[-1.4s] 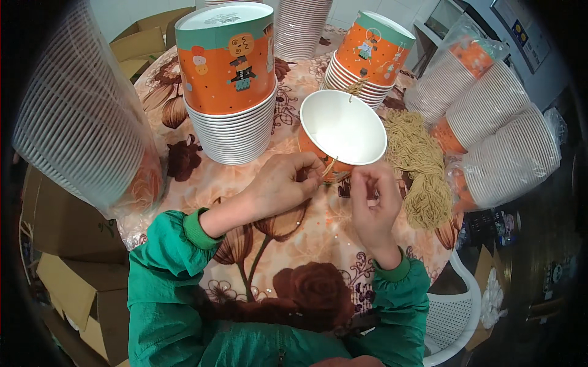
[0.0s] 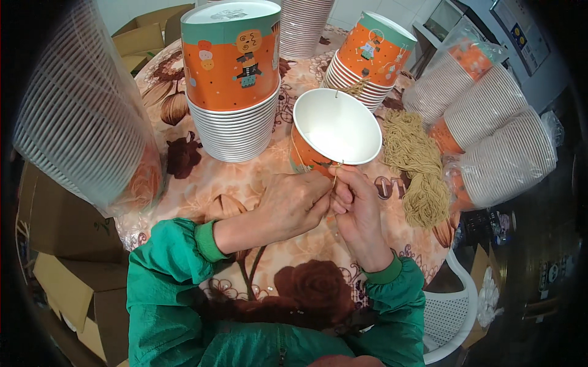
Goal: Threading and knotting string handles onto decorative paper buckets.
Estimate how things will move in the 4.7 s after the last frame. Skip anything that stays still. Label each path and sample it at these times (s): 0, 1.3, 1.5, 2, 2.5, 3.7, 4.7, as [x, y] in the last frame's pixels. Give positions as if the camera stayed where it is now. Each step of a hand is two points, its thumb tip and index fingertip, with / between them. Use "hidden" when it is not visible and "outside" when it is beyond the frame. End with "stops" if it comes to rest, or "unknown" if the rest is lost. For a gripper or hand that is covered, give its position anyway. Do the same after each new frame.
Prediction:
orange and green paper bucket: [334, 133] [344, 135] [344, 134] [337, 132] [326, 118] [352, 109] [361, 111]
tan string handle: [333, 175] [335, 148] [336, 149] [348, 149] hidden hidden [339, 95]
left hand: [327, 195]/[320, 195] [302, 142]/[304, 132] [294, 151]/[292, 142] [329, 155]/[323, 146] [335, 131]/[335, 121] [341, 112]/[341, 94] [336, 132]/[344, 122]
right hand: [341, 170]/[337, 169] [380, 152]/[372, 155] [381, 153]/[373, 156] [366, 157]/[361, 161] [358, 156]/[354, 157] [362, 160]/[371, 155] [380, 152]/[388, 148]

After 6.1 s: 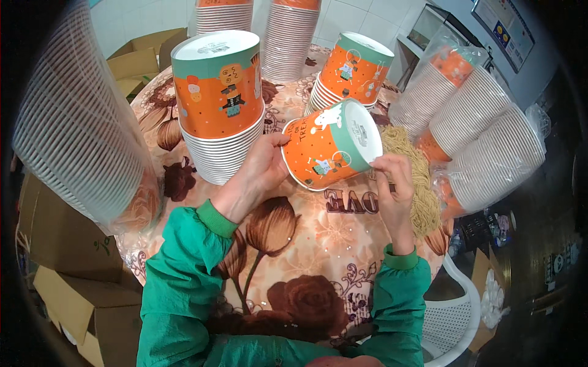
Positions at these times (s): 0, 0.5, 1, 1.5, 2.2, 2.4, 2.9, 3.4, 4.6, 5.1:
orange and green paper bucket: [332, 145] [339, 136] [325, 148] [317, 131] [366, 133] [361, 137] [362, 143] [394, 139] [417, 59] [379, 21]
left hand: [291, 136]/[308, 131] [291, 139]/[312, 131] [291, 136]/[306, 142] [285, 124]/[311, 125] [310, 145]/[321, 139] [305, 146]/[313, 140] [295, 139]/[299, 140] [339, 156]/[346, 175] [375, 69]/[379, 32] [356, 10]/outside
right hand: [380, 171]/[378, 162] [360, 174]/[353, 169] [378, 165]/[370, 159] [373, 163]/[361, 153] [389, 175]/[380, 155] [386, 171]/[382, 156] [395, 169]/[386, 153] [418, 172]/[412, 152] [421, 111]/[424, 90] [402, 61]/[408, 49]

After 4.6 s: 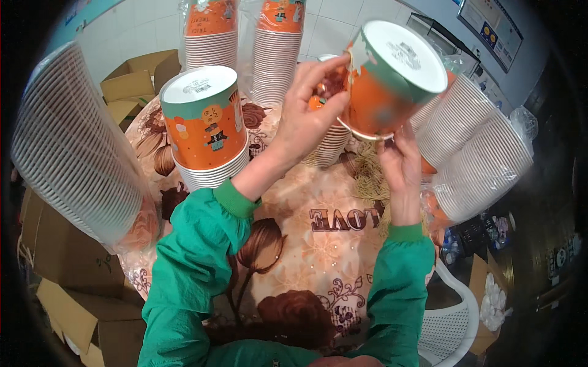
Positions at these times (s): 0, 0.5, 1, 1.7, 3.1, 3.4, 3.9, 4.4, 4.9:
orange and green paper bucket: [390, 80] [354, 43] [350, 57] [345, 76] [344, 82] [343, 85] stops
left hand: [346, 97]/[348, 60] [328, 37]/[316, 21] [323, 45]/[318, 37] [315, 59]/[316, 54] [319, 72]/[314, 68] [320, 77]/[316, 71] [321, 81]/[316, 75] [320, 82]/[312, 74] [316, 84]/[310, 77]
right hand: [399, 130]/[404, 107] [380, 81]/[388, 66] [368, 86]/[370, 81] [354, 107]/[359, 103] [364, 112]/[367, 117] [363, 115]/[365, 121] [363, 117]/[366, 124] stops

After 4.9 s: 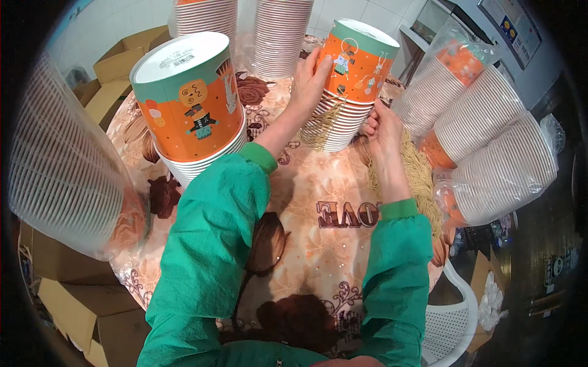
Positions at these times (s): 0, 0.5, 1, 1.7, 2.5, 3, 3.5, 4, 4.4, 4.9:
orange and green paper bucket: [187, 97] [187, 97] [187, 97] [187, 97] [195, 98] [193, 98] [186, 92] [158, 69] [348, 102] [321, 192]
left hand: [329, 56]/[320, 48] [329, 58]/[321, 49] [324, 64]/[315, 56] [335, 140]/[330, 116] [179, 86]/[173, 69] [182, 80]/[180, 70] [162, 75]/[158, 65] [75, 179]/[64, 149] [330, 220]/[335, 231] [295, 147]/[301, 124]
right hand: [379, 98]/[378, 105] [379, 99]/[377, 105] [379, 100]/[376, 103] [338, 152]/[331, 152] [236, 182]/[241, 141] [251, 175]/[241, 148] [255, 174]/[237, 150] [249, 174]/[243, 150] [326, 209]/[326, 181] [354, 211]/[349, 200]

